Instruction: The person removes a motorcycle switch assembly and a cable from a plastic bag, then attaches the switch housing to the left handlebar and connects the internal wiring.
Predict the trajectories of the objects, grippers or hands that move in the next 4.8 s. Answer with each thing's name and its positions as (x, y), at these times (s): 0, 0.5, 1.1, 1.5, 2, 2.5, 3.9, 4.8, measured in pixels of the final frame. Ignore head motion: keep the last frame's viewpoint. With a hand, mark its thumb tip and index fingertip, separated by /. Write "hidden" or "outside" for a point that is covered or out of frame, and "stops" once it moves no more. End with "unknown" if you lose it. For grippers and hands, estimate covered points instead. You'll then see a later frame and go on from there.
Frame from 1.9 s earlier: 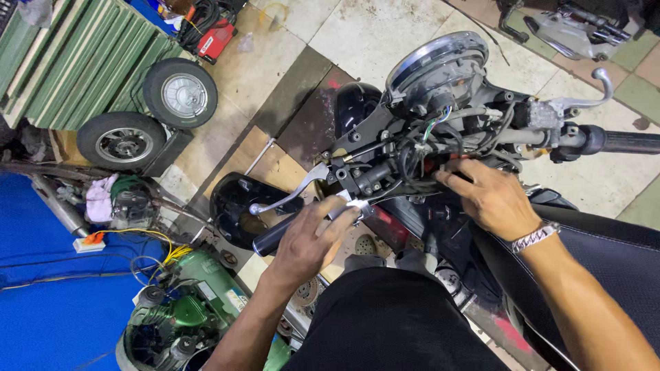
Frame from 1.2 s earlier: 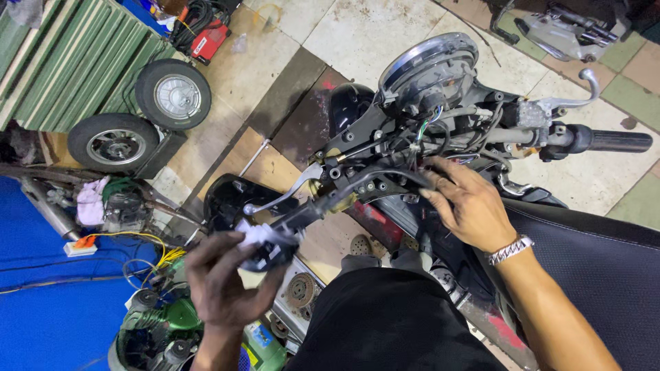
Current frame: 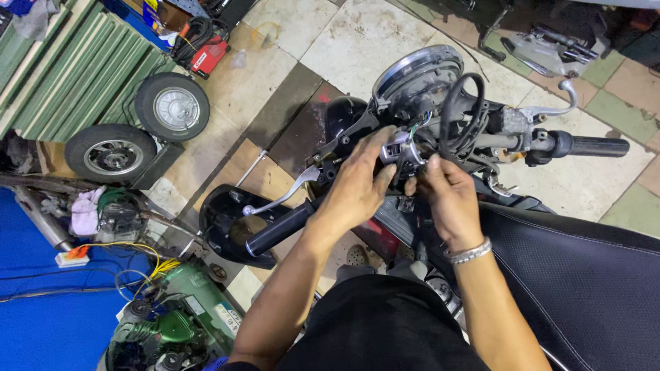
silver switch housing with black cable: (400, 151) (387, 144) (337, 175) (367, 188) (332, 214) (334, 214) (323, 217) (327, 220)
left hand: (389, 162)/(385, 124) (382, 164)/(368, 122) (362, 188)/(341, 149) (378, 190)/(368, 170) (341, 229)/(322, 207) (342, 230)/(328, 207) (333, 234)/(318, 210) (337, 236)/(321, 213)
right hand: (432, 160)/(418, 161) (446, 162)/(458, 149) (502, 189)/(490, 162) (443, 150)/(450, 155) (445, 158)/(458, 132) (480, 156)/(489, 150) (414, 174)/(415, 163) (420, 181)/(417, 171)

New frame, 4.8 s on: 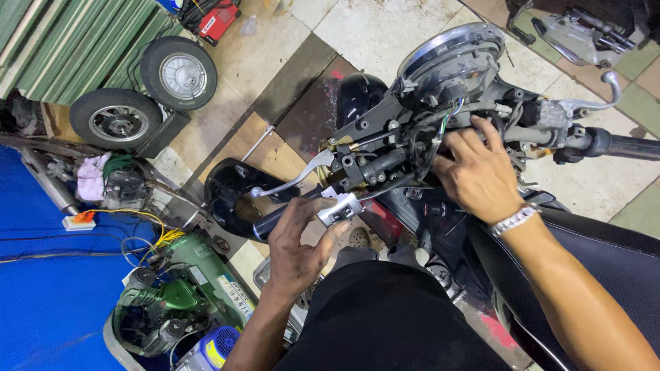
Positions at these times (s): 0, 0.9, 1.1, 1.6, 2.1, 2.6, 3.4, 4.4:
silver switch housing with black cable: (340, 210) (343, 207) (346, 211) (364, 211) (358, 208) (355, 201) (351, 202) (347, 193)
left hand: (349, 228)/(334, 203) (347, 224)/(332, 198) (348, 230)/(336, 201) (361, 238)/(364, 229) (328, 233)/(315, 218) (346, 222)/(329, 190) (352, 218)/(355, 189) (351, 210)/(349, 174)
right hand: (439, 173)/(437, 163) (423, 174)/(444, 169) (423, 174)/(445, 166) (372, 236)/(369, 204) (375, 218)/(364, 210) (355, 203)/(351, 200) (376, 209)/(364, 206) (359, 209)/(353, 200)

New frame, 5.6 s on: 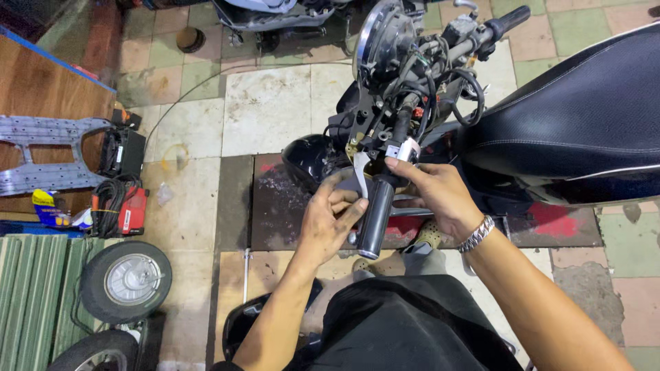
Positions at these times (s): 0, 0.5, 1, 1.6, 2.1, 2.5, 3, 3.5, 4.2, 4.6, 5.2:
grey switch housing with grey cable: (466, 91) (466, 91) (466, 91) (466, 91) (466, 91) (466, 91) (466, 91) (466, 91) (466, 91) (466, 91) (516, 75)
black scooter seat: (572, 118) (572, 118) (572, 118) (572, 118) (572, 118) (572, 118) (572, 118) (634, 95) outside (645, 98) (643, 79)
left hand: (363, 202)/(351, 174) (341, 191)/(344, 168) (342, 191)/(346, 173) (325, 182)/(332, 176) (401, 221)/(416, 225) (430, 205)/(447, 210) (420, 230)/(431, 230) (469, 192)/(477, 195) outside/(658, 94) (492, 125)/(467, 116) (491, 70)/(489, 83)
right hand: (393, 163)/(392, 176) (394, 161)/(391, 170) (395, 149)/(393, 169) (417, 153)/(404, 163) (443, 214)/(456, 187) (459, 230)/(457, 231) (454, 233)/(448, 226) outside (652, 167)/(633, 165) outside (543, 116)/(529, 111)

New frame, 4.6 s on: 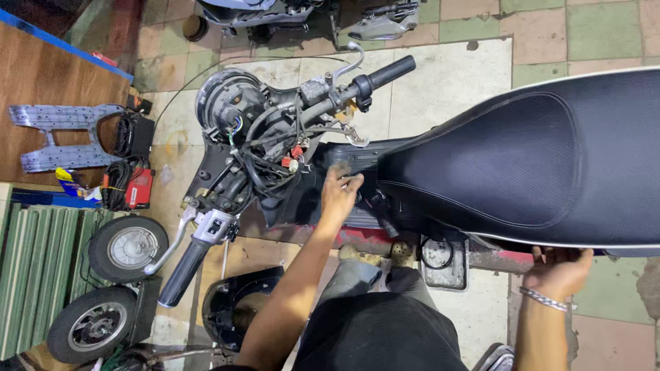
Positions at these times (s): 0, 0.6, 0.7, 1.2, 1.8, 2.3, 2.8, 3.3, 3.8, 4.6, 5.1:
grey switch housing with grey cable: (357, 137) (379, 134) (387, 132) (363, 120) (357, 110) (359, 110) (356, 124) (352, 144) (353, 148) (346, 149) (344, 148)
black scooter seat: (536, 160) (502, 163) stops
left hand: (362, 177)/(348, 163) (351, 128)/(361, 136) (346, 127)/(359, 135) (345, 157)/(353, 155) (354, 148)/(354, 146) (337, 137)/(335, 129) (323, 136)/(317, 125) (319, 136)/(316, 132) (321, 137)/(319, 130) (322, 140)/(318, 135) (322, 142)/(319, 136)
right hand: (594, 246)/(573, 232) (394, 179)/(397, 166) (389, 149)/(402, 129) (375, 119)/(365, 108) (355, 105)/(351, 113) (361, 104)/(360, 115) (365, 110)/(351, 116) (360, 124)/(351, 128) (355, 119)/(349, 126) (342, 123)/(337, 128) (333, 125)/(335, 126)

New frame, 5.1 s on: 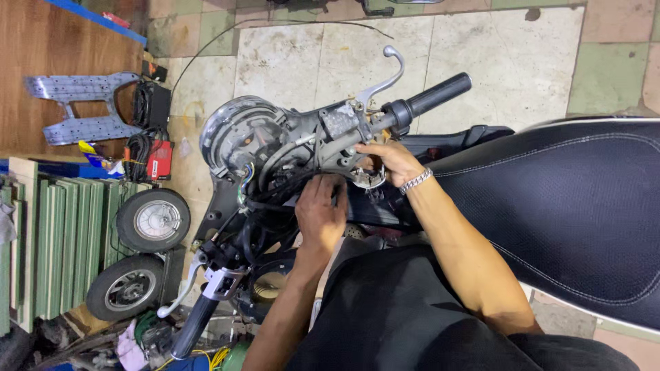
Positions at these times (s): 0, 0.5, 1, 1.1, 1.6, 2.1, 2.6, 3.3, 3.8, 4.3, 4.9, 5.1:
grey switch housing with grey cable: (368, 175) (378, 177) (378, 171) (380, 173) (388, 174) (389, 178) (362, 243) hidden hidden (372, 205) stops
left hand: (342, 187)/(340, 182) (342, 182)/(339, 179) (339, 182)/(335, 179) (338, 183)/(335, 180) (333, 181)/(326, 174) (297, 171)/(284, 140) (335, 190)/(305, 158) (332, 200)/(309, 160) (335, 198)/(307, 161) (353, 226)/(347, 207) (333, 311)/(337, 296) (351, 320)/(356, 298)
right hand: (358, 147)/(359, 147) (384, 154)/(371, 151) (384, 147)/(372, 144) (384, 148)/(370, 143) (387, 150)/(379, 149) (384, 158)/(368, 154) (344, 250)/(334, 229) (367, 156)/(356, 154) (375, 151)/(358, 156) (385, 175)/(379, 173) (358, 301)/(359, 291) (369, 316)/(377, 304)

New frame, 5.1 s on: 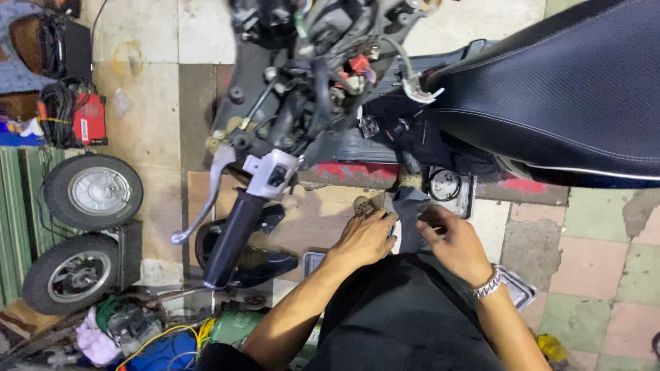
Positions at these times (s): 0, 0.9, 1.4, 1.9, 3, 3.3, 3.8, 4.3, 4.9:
cordless screwdriver with long bit: (404, 146) (402, 165) (407, 219) outside hidden hidden hidden (511, 363) (344, 320)
red-handled pliers: hidden hidden hidden hidden outside outside outside outside (67, 193)
left hand: (393, 237)/(394, 216) (404, 128)/(399, 132) (424, 210)/(426, 219) (471, 368)/(460, 356) outside outside outside outside (64, 218)/(93, 207)
right hand: (420, 225)/(424, 214) (453, 223)/(455, 217) (441, 260)/(431, 264) outside outside outside outside (449, 309)/(434, 306) (306, 307)/(303, 305)

